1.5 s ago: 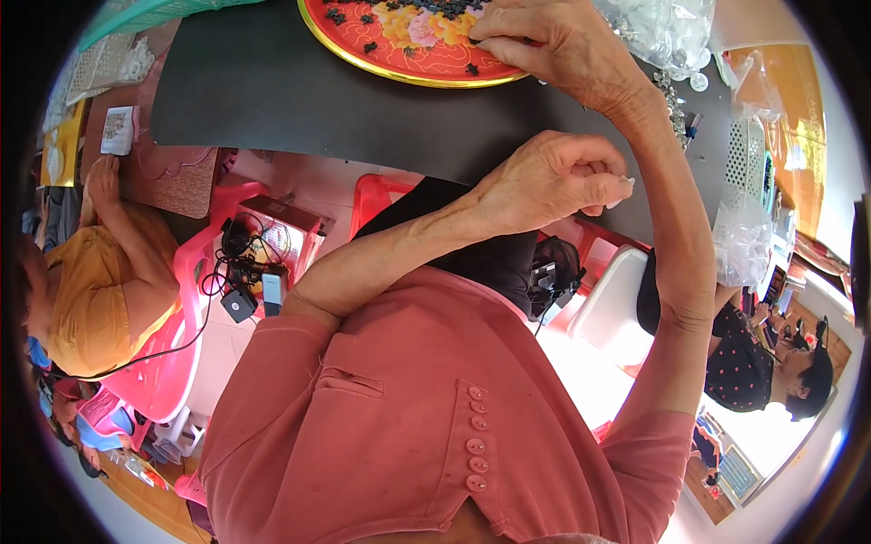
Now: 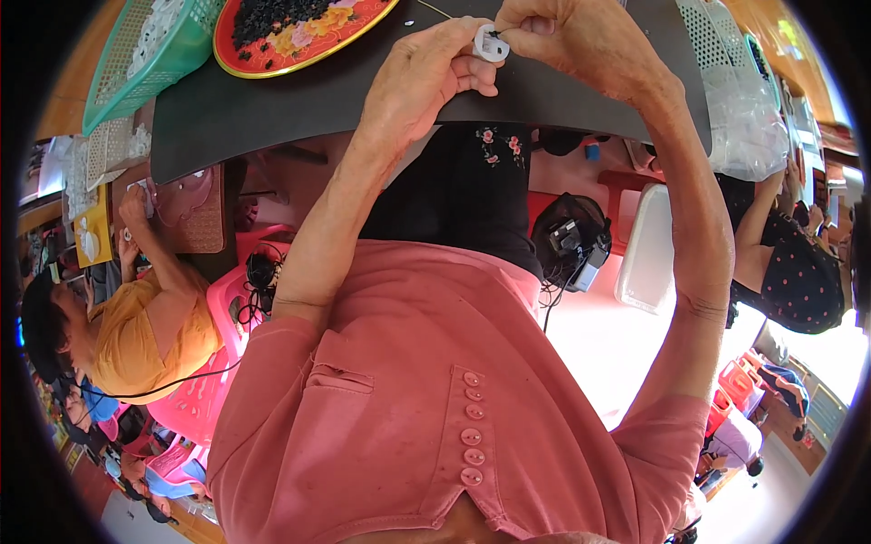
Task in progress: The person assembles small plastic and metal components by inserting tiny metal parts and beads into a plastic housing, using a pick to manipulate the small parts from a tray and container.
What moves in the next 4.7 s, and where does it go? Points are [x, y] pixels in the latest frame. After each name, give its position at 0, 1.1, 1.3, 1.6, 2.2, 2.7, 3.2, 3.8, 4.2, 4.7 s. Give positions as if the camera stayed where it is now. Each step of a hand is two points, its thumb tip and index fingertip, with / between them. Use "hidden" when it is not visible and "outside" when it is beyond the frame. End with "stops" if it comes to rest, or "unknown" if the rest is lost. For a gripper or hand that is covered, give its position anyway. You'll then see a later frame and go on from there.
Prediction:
tiny black plastic insert: [494, 34] [481, 26] [478, 26] [480, 27] [475, 26] hidden hidden [496, 36] [493, 37] [502, 41]
left hand: [470, 21]/[497, 41] [457, 21]/[491, 32] [455, 20]/[488, 28] [460, 22]/[492, 34] [455, 19]/[485, 35] [459, 22]/[486, 41] [467, 27]/[500, 34] [465, 27]/[496, 26] [459, 18]/[489, 24] [468, 20]/[498, 27]
right hand: [516, 38]/[532, 38] [501, 25]/[504, 23] [499, 28]/[501, 25] [501, 25]/[500, 23] [502, 25]/[493, 15] [505, 42]/[487, 18] [506, 46]/[498, 30] [510, 53]/[505, 40] [518, 58]/[506, 29] [533, 69]/[537, 35]

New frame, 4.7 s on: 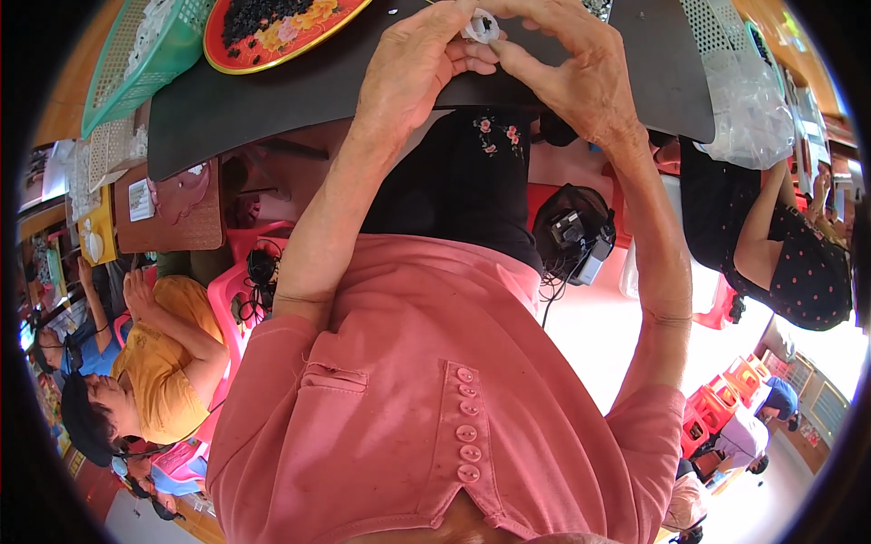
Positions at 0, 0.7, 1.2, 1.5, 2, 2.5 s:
right hand: [513, 46]/[513, 9] [494, 51]/[486, 5] [487, 52]/[487, 9] [496, 52]/[495, 12] [501, 73]/[485, 45] [514, 52]/[504, 21]

